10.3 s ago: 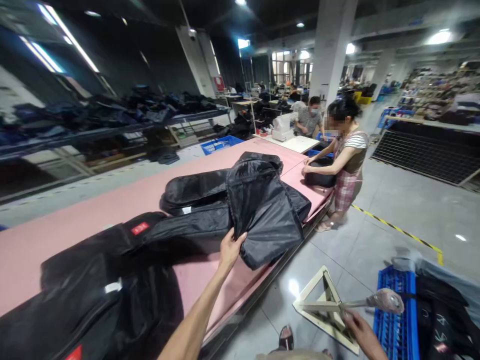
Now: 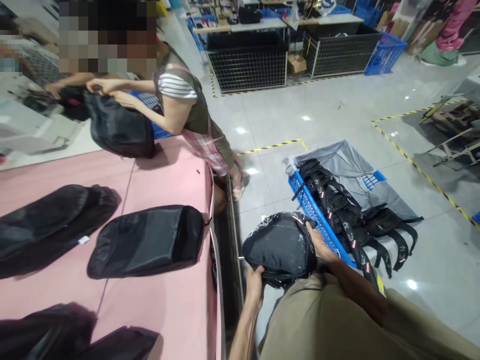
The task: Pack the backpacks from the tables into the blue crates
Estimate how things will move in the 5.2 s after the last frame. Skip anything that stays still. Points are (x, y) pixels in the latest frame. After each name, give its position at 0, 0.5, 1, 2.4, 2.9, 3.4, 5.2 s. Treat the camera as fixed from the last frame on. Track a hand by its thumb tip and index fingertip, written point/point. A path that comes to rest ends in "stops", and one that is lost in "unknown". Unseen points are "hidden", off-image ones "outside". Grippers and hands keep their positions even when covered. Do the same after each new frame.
black backpack with white print: (285, 241) (295, 245) (265, 241) hidden (385, 179) (382, 208) hidden

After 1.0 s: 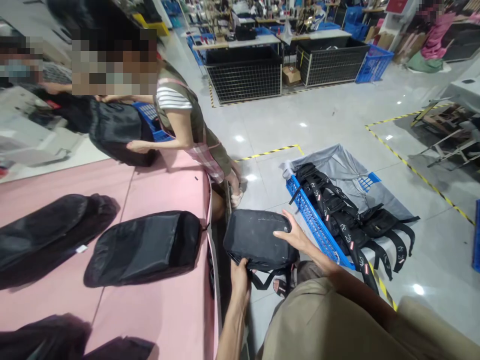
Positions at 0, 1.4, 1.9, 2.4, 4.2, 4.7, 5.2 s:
black backpack with white print: (260, 242) hidden (379, 179) (378, 209) hidden hidden hidden

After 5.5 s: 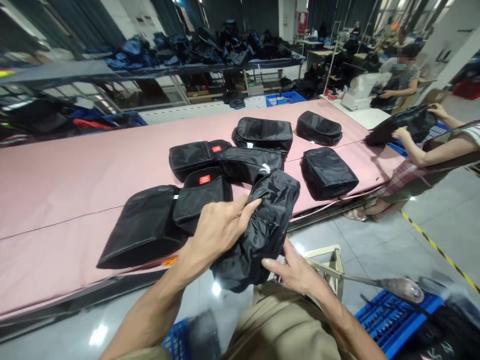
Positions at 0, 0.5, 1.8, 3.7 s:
black backpack with white print: (257, 230) (303, 208) (351, 261) outside
left hand: (255, 203)/(250, 206) (296, 209)/(293, 185) (302, 222)/(324, 208) (416, 264)/(395, 263)
right hand: (265, 258)/(268, 225) (299, 215)/(292, 215) (322, 235)/(320, 218) unknown

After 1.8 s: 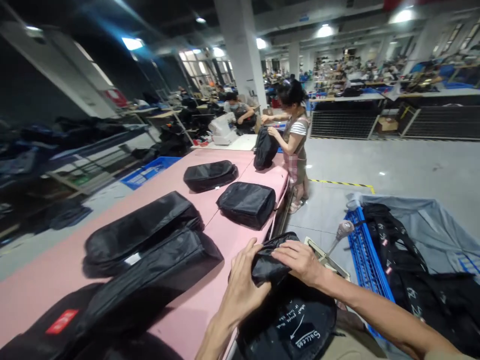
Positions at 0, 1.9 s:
black backpack with white print: (285, 305) (362, 212)
left hand: (259, 278)/(262, 247) (336, 210)/(332, 221)

